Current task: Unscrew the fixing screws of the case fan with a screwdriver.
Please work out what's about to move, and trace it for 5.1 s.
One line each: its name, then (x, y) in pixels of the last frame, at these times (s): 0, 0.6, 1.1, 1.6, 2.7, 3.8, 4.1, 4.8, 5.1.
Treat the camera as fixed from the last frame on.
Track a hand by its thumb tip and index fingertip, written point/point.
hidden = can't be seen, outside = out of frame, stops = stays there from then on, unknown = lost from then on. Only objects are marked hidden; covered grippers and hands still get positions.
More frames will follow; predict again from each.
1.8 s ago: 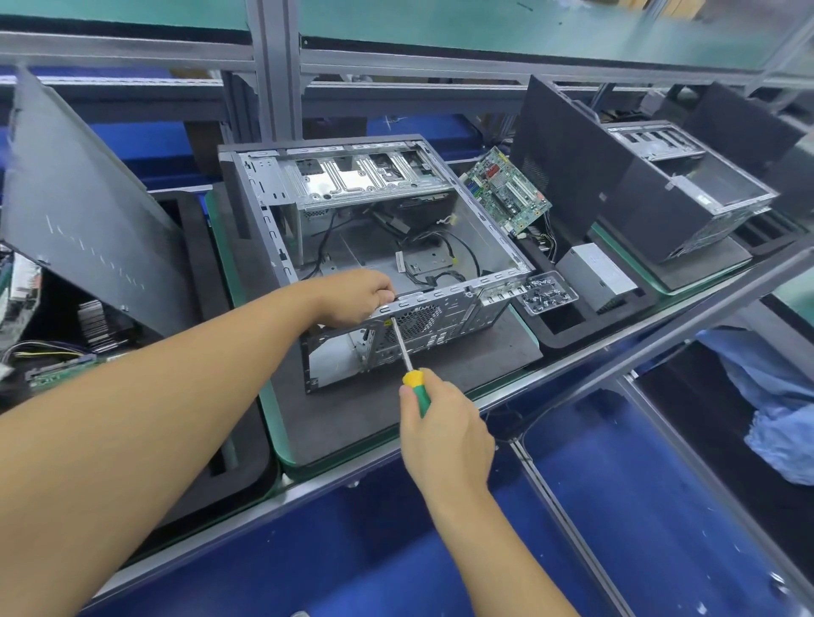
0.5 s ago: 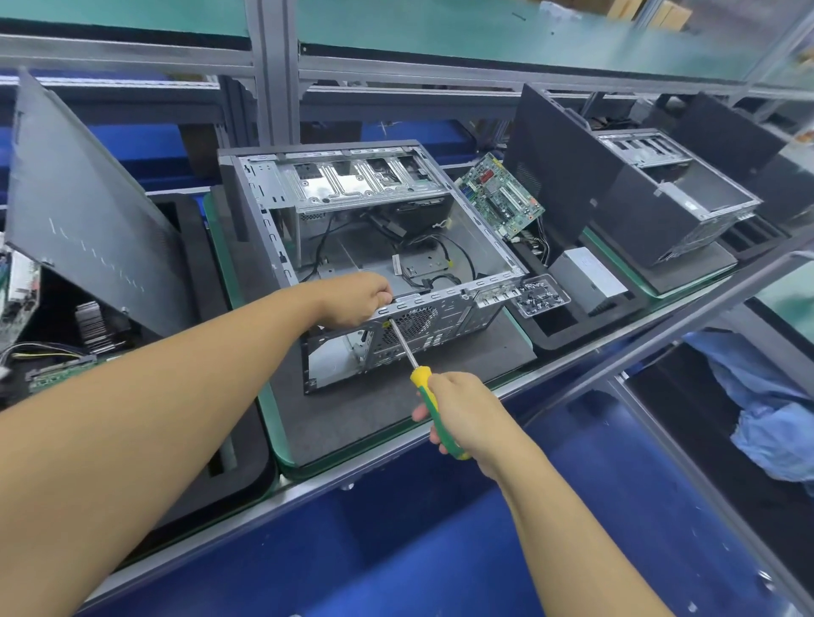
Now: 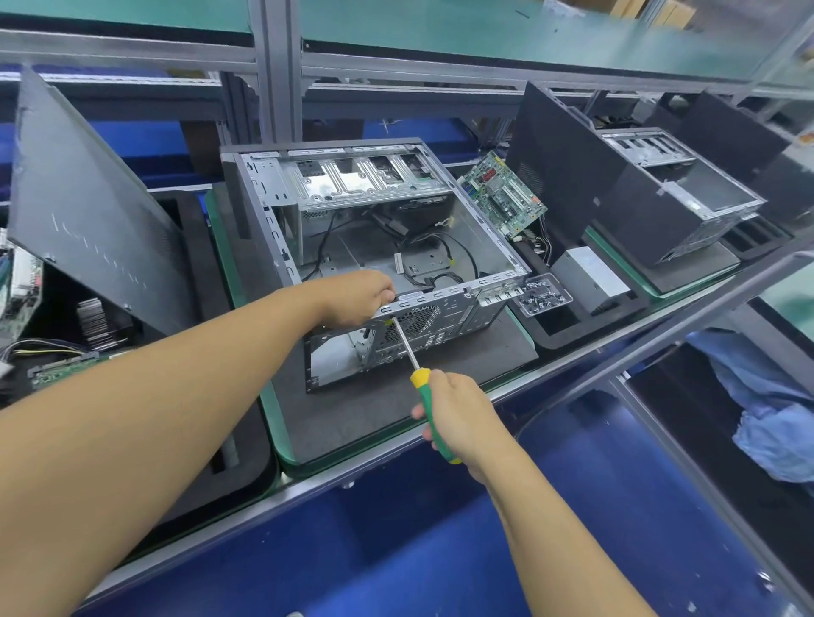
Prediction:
green and yellow screwdriver: (422, 380) (439, 386) (428, 376) (438, 375) (436, 372) (427, 386) (427, 373) (424, 383) (427, 375)
right hand: (428, 380)/(420, 399) (432, 394)/(454, 394) (421, 383)/(441, 381) (430, 373)/(445, 387) (429, 379)/(438, 378) (416, 367)/(419, 386) (414, 376)/(434, 372) (410, 366)/(415, 380) (413, 375)/(421, 370)

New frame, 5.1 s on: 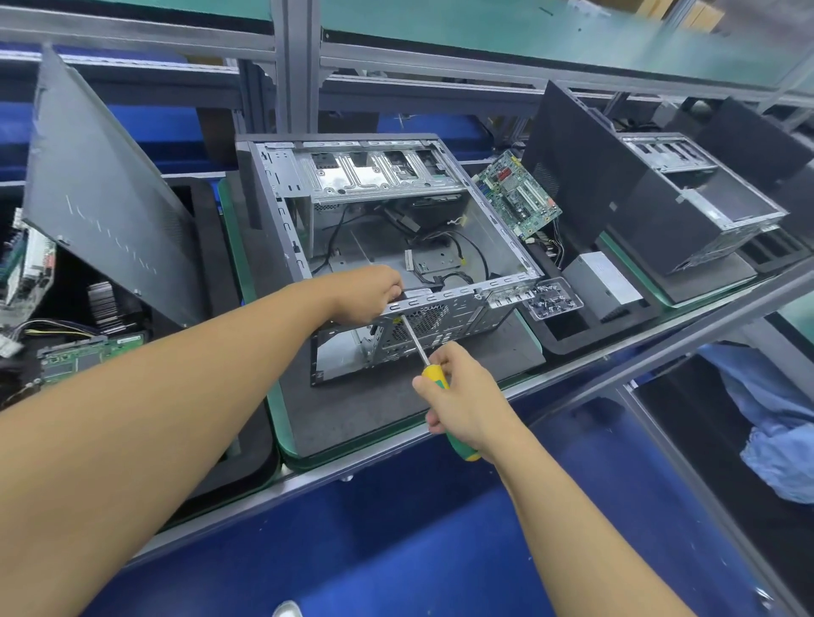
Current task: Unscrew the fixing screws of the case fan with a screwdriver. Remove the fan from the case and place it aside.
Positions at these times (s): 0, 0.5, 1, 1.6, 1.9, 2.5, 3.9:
green and yellow screwdriver: (434, 375) (433, 384) (444, 370) (421, 334) (424, 327) (423, 326) (558, 223)
black case fan: (410, 295) (405, 289) (405, 288) (406, 287) (406, 287) (405, 289) (439, 224)
left hand: (397, 287)/(391, 300) (384, 277)/(379, 294) (380, 274)/(377, 292) (383, 272)/(380, 290) (382, 273)/(381, 291) (382, 275)/(377, 293) (437, 189)/(433, 211)
right hand: (419, 375)/(428, 370) (423, 370)/(418, 385) (420, 364)/(424, 369) (401, 317)/(395, 323) (399, 325)/(399, 322) (406, 323)/(412, 344) (540, 221)/(541, 226)

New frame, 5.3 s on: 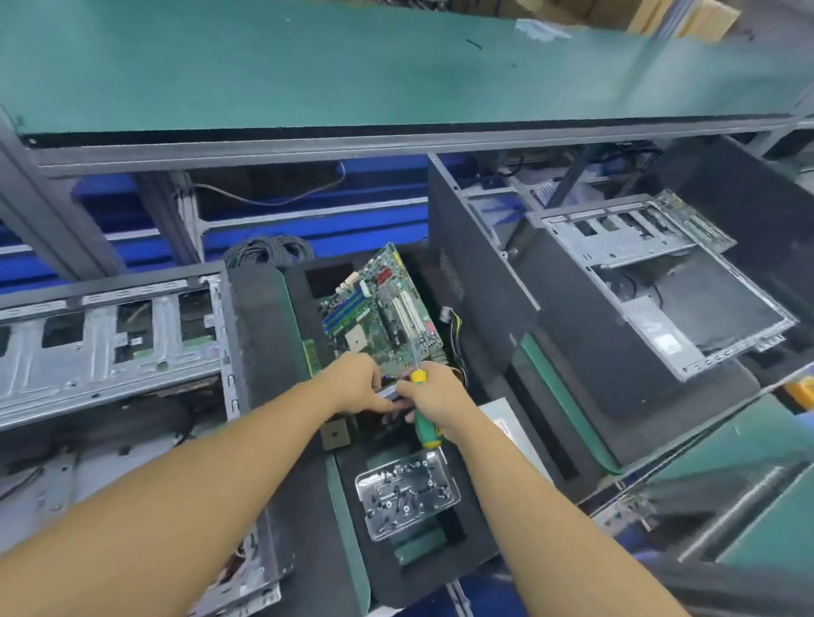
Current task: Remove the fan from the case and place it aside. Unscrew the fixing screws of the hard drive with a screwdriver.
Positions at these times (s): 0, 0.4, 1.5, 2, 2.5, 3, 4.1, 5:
green and yellow screwdriver: (420, 380) (422, 398) (127, 297) (75, 276) (60, 278) (64, 282) (53, 280) (41, 280)
black case fan: (387, 402) (393, 418) hidden hidden hidden (337, 427) stops
left hand: (396, 403)/(364, 394) (386, 430)/(369, 410) (110, 304)/(117, 303) (100, 337)/(115, 320) (111, 332)/(122, 322) (61, 293)/(76, 266) (84, 295)/(71, 261) (104, 290)/(65, 280)
right hand: (399, 388)/(402, 381) (414, 406)/(408, 396) (159, 273)/(181, 242) (60, 238)/(86, 209) (21, 248)/(49, 214) outside/(42, 222) (32, 250)/(12, 254) outside/(43, 218)

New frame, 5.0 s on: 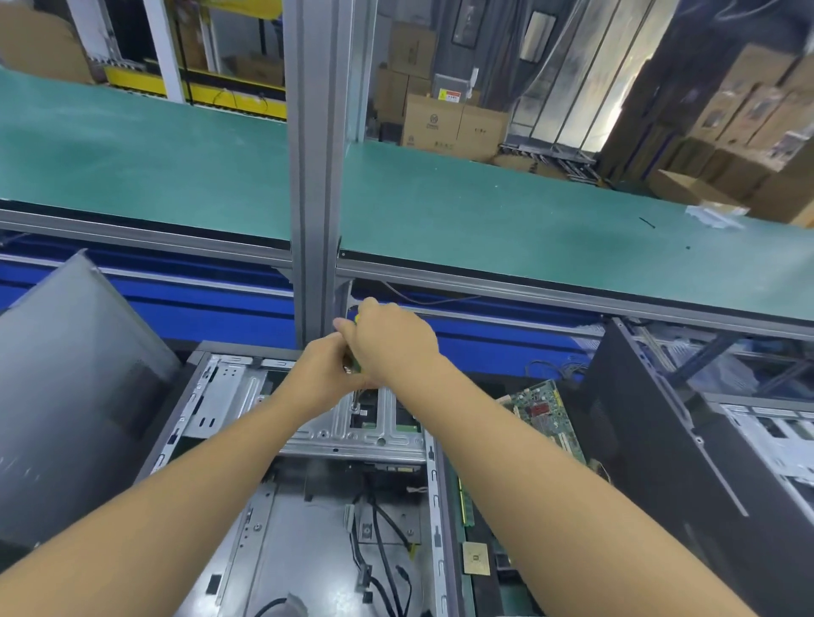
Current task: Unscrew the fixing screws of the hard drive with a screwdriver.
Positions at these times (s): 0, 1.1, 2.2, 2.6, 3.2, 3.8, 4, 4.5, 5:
green and yellow screwdriver: (355, 361) (365, 360) (366, 360) (364, 362) (394, 353) (602, 483) (637, 524) (522, 400) (445, 398)
left hand: (382, 377)/(365, 364) (387, 380)/(375, 351) (371, 376)/(376, 352) (353, 403)/(355, 383) (364, 409)/(367, 407) outside outside (464, 427)/(477, 417) (430, 433)/(439, 430)
right hand: (343, 318)/(370, 321) (357, 318)/(381, 322) (359, 333)/(363, 320) (361, 331)/(366, 320) (393, 316)/(393, 310) (599, 437)/(614, 423) (633, 477)/(646, 462) (533, 345)/(551, 339) (440, 358)/(450, 348)

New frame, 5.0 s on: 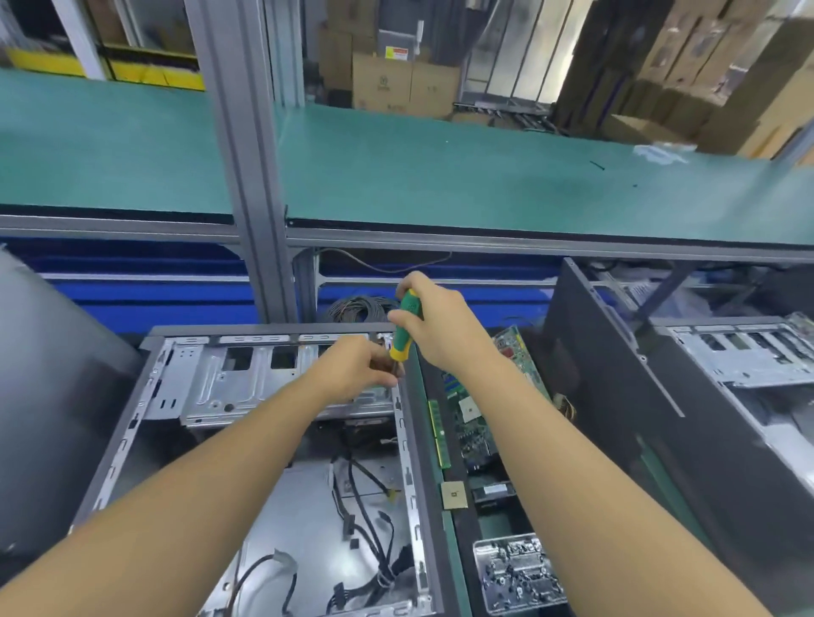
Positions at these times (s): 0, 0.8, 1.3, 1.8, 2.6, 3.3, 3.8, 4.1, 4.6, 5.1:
green and yellow screwdriver: (401, 346) (393, 351) (395, 352) (394, 348) (398, 351) (380, 339) (397, 348) (392, 346) (400, 348) (398, 351)
left hand: (394, 384)/(402, 380) (392, 382)/(400, 379) (383, 375)/(399, 343) (411, 362)/(398, 340) (393, 359)/(401, 341) (405, 356)/(402, 333) (398, 361)/(402, 339) (416, 360)/(405, 337) (415, 366)/(413, 344) (414, 373)/(411, 349)
right hand: (391, 309)/(400, 298) (366, 325)/(404, 314) (381, 326)/(389, 316) (378, 301)/(405, 302) (399, 331)/(389, 332) (373, 325)/(398, 310) (402, 333)/(387, 325) (387, 307)/(404, 300) (393, 313)/(405, 302) (394, 312)/(399, 308)

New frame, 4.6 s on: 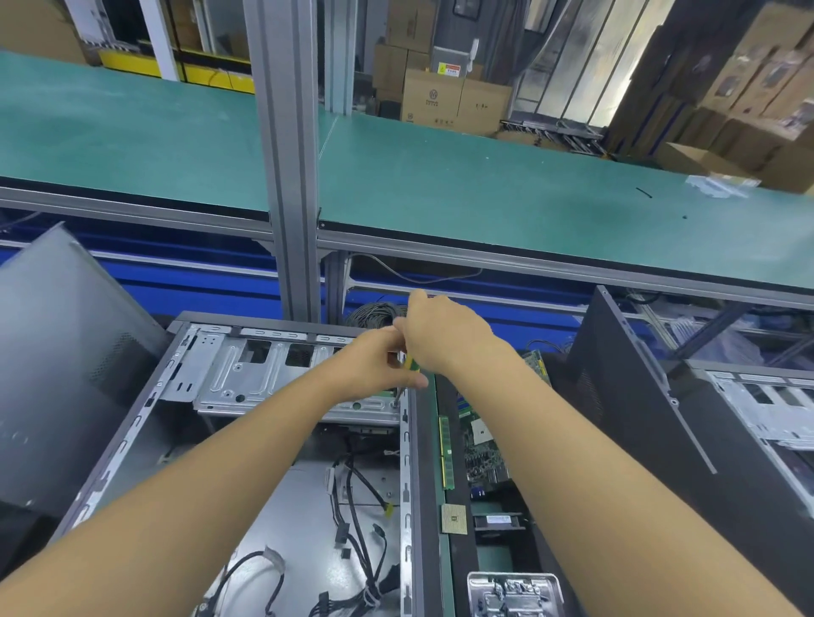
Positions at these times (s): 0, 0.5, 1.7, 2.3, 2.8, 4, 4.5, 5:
green and yellow screwdriver: (412, 360) (410, 363) (493, 380) (622, 538) (541, 431) (339, 357) (328, 356) (330, 356)
left hand: (426, 380)/(426, 357) (423, 387)/(423, 363) (464, 445)/(464, 445) (524, 601)/(528, 597) (485, 473)/(484, 464) (333, 390)/(344, 386) (326, 392)/(335, 385) (325, 391)/(337, 387)
right hand: (409, 324)/(422, 314) (409, 323)/(416, 319) (499, 343)/(506, 330) (617, 485)/(640, 483) (535, 379)/(566, 377) (329, 320)/(341, 316) (315, 321)/(326, 315) (303, 330)/(338, 312)

